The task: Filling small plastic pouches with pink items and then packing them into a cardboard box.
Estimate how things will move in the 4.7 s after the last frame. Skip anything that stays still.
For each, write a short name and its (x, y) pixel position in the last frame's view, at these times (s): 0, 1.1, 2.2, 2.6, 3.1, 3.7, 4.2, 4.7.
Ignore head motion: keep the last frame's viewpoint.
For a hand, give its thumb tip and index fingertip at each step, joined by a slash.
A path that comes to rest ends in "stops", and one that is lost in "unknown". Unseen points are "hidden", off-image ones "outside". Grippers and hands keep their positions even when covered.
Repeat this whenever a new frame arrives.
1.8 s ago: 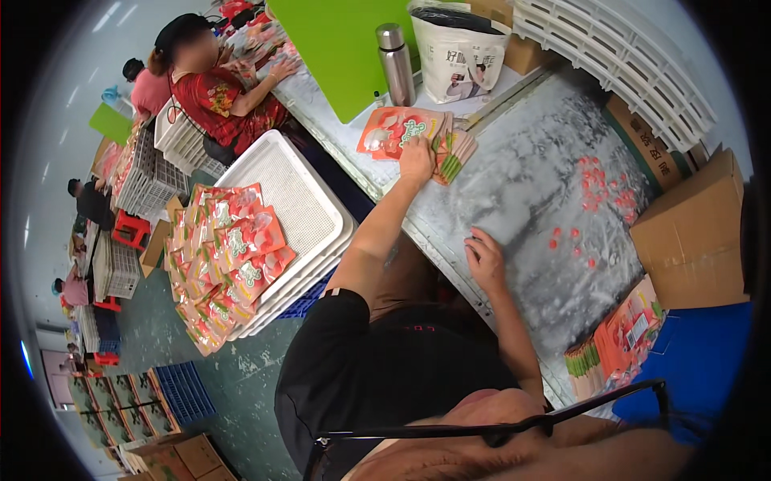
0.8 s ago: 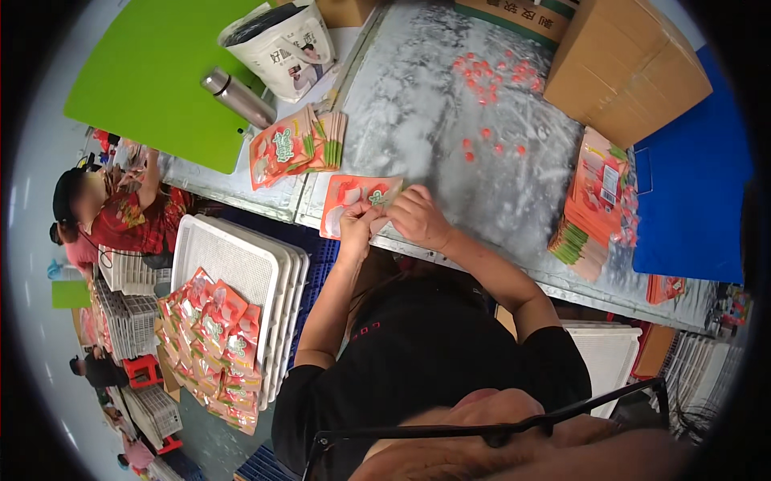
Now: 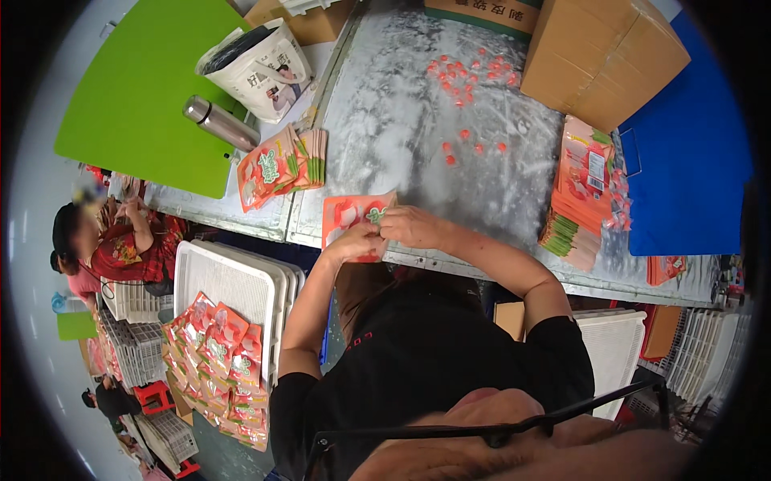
pink fudge pouch: (355, 221) hidden (374, 266) (366, 271) (370, 272) (367, 271) (374, 242) (389, 227)
handful of pink candies: hidden hidden hidden hidden (439, 181) (446, 199) (438, 212) (440, 189)
left hand: (379, 242)/(379, 243) (390, 227)/(379, 216) (368, 275)/(374, 233) (365, 280)/(367, 236) (364, 281)/(365, 238) (363, 282)/(362, 238) (376, 262)/(366, 217) (402, 244)/(389, 202)
right hand: (391, 239)/(390, 236) (384, 257)/(386, 244) (426, 131)/(424, 118) (441, 181)/(441, 151) (429, 198)/(431, 165) (479, 187)/(467, 175) (433, 221)/(431, 200) (448, 175)/(440, 175)

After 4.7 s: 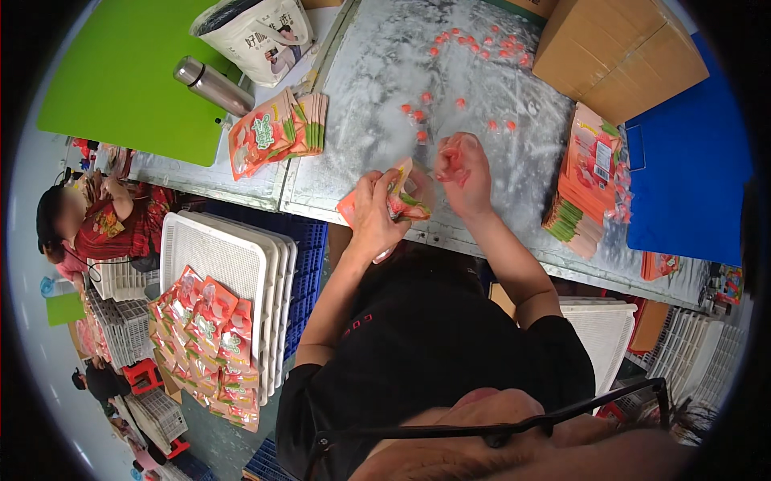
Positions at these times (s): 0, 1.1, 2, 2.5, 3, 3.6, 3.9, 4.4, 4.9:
pink fudge pouch: (392, 200) (373, 195) (352, 195) (359, 181) (370, 167) (351, 183) (357, 193) (351, 202) (352, 202)
handful of pink candies: (422, 114) (423, 111) (374, 132) (372, 156) hidden hidden hidden hidden hidden
handful of pink candies: hidden hidden hidden (447, 36) (447, 36) (437, 52) (435, 110) (443, 130) (439, 140)
left hand: (405, 218)/(394, 172) (380, 212)/(355, 172) (362, 211)/(334, 173) (373, 197)/(344, 160) (382, 185)/(346, 149) (364, 204)/(332, 162) (369, 210)/(338, 168) (363, 220)/(330, 182) (363, 218)/(330, 180)
right hand: (461, 149)/(452, 148) (431, 118)/(438, 93) (365, 148)/(361, 137) (369, 158)/(366, 148) (393, 103)/(398, 85) (413, 60)/(427, 46) (420, 112)/(423, 95) (474, 111)/(463, 99) (426, 153)/(425, 128)

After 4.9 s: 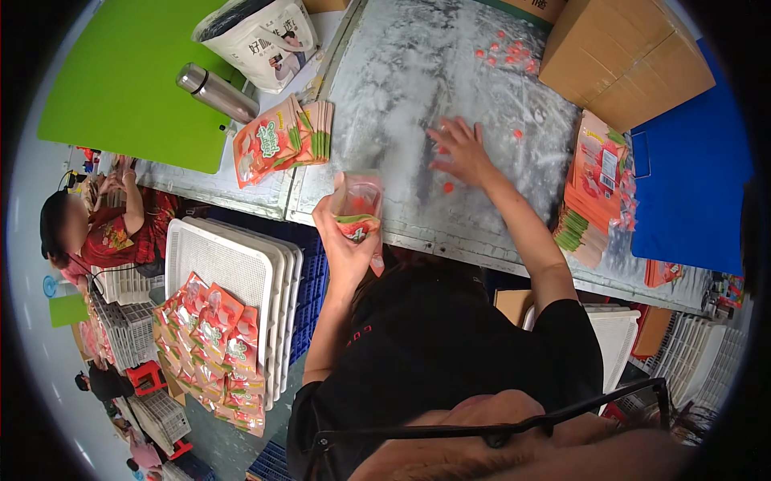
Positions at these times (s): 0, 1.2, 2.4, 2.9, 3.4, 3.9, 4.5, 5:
pink fudge pouch: (359, 214) (394, 191) (379, 210) (379, 209) (390, 221) (393, 217) (382, 224) (358, 239)
handful of pink candies: (446, 149) (421, 172) hidden hidden hidden hidden hidden hidden
left hand: (370, 230)/(336, 191) (421, 203)/(376, 160) (397, 219)/(394, 174) (381, 206)/(386, 182) (369, 201)/(379, 184) (385, 218)/(384, 196) (373, 196)/(377, 187) (338, 209)/(357, 198)
right hand: (433, 162)/(431, 136) (425, 140)/(415, 132) (409, 218)/(411, 215) (402, 209)/(389, 195) (417, 173)/(410, 167) (416, 176)/(411, 172) (401, 185)/(396, 180) (390, 176)/(381, 172)

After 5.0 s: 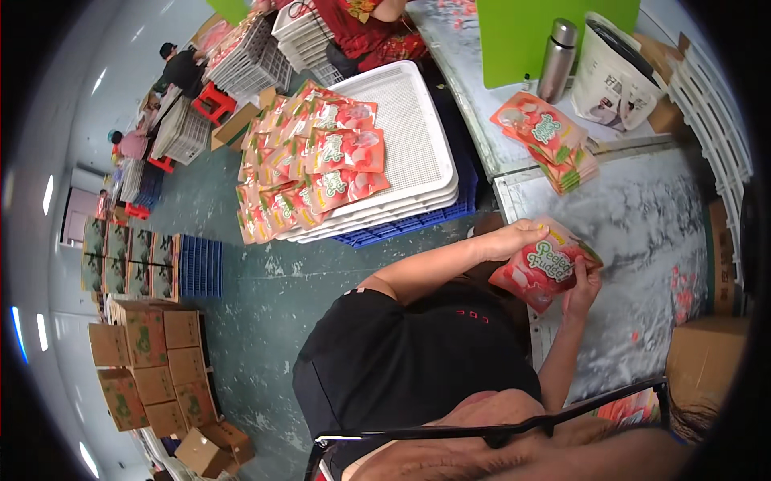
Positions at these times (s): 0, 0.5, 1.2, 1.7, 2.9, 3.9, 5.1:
pink fudge pouch: (545, 265) (415, 110) (322, 104) (356, 100) stops
pink fudge pouch: (536, 125) (536, 125) (536, 125) (534, 122) (563, 219) (557, 267) (517, 266)
left hand: (547, 230)/(559, 240) (382, 99)/(390, 92) (354, 112)/(345, 100) (545, 139)/(538, 131) (562, 238)/(554, 235) (559, 274)/(589, 262) (518, 275)/(556, 249)
right hand: (581, 257)/(580, 248) (582, 217)/(572, 203) (566, 268)/(561, 266) (557, 265)/(553, 262) (554, 273)/(566, 257) (621, 271)/(623, 266) (646, 315)/(644, 294)

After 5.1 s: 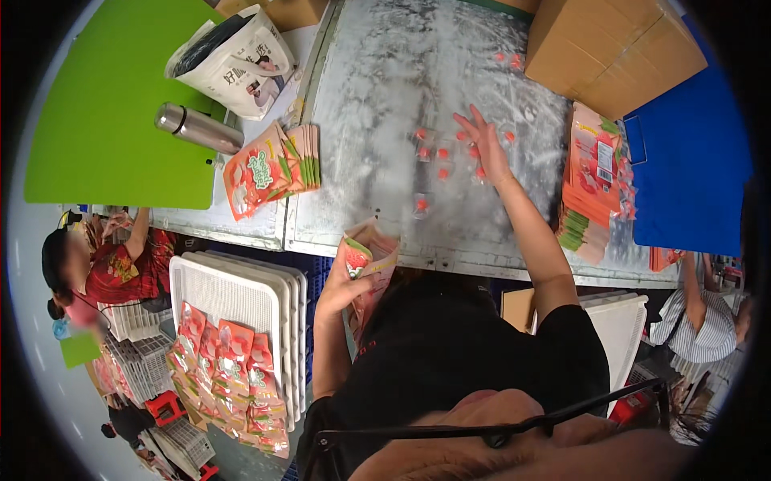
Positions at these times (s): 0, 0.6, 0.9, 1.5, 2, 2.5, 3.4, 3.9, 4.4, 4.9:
pink fudge pouch: (367, 271) (362, 270) (355, 272) (355, 272) (357, 268) (358, 263) (384, 216) (375, 206) (358, 224) (362, 222)
handful of pink candies: (431, 159) (431, 160) (421, 174) (422, 177) (414, 188) (417, 198) (408, 202) hidden hidden hidden
handful of pink candies: hidden hidden hidden (471, 148) (471, 148) (471, 148) (471, 148) (474, 143) (465, 115) (458, 107)
left hand: (372, 282)/(364, 225) (367, 288)/(357, 235) (363, 291)/(347, 238) (362, 291)/(345, 239) (365, 287)/(352, 237) (368, 278)/(355, 231) (401, 236)/(381, 190) (388, 224)/(353, 181) (378, 227)/(341, 199) (378, 228)/(344, 200)
right hand: (491, 120)/(469, 109) (418, 155)/(419, 132) (433, 164)/(428, 151) (419, 198)/(425, 163) (406, 214)/(403, 183) (411, 204)/(410, 192) (405, 181)/(399, 178) (449, 146)/(455, 128) (468, 60)/(487, 48) (441, 113)/(449, 95)

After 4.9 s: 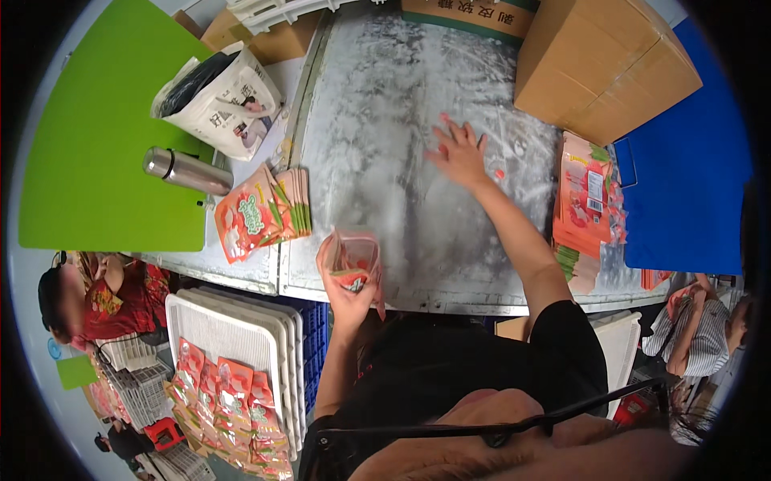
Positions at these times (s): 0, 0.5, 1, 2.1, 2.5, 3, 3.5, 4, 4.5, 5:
pink fudge pouch: (354, 265) (354, 270) (357, 253) (343, 258) (361, 260) (370, 251) (332, 265) stops
handful of pink candies: (448, 142) (428, 135) (435, 162) hidden hidden hidden hidden hidden hidden hidden
small metal scissors: hidden hidden hidden hidden hidden hidden hidden (279, 161) (279, 161) (295, 164)
left hand: (371, 274)/(336, 247) (370, 285)/(334, 247) (375, 261)/(335, 226) (357, 261)/(315, 235) (376, 268)/(342, 230) (388, 266)/(367, 224) (375, 274)/(351, 224) (270, 168)/(265, 163) (261, 156)/(262, 153) (272, 168)/(273, 163)
right hand: (430, 150)/(438, 130) (411, 149)/(418, 124) (423, 153)/(421, 154) (492, 180)/(491, 170) (473, 180)/(473, 173) (429, 221)/(427, 212) (511, 215)/(513, 204) (493, 216)/(492, 204) (485, 217)/(483, 206) (478, 222)/(477, 212)

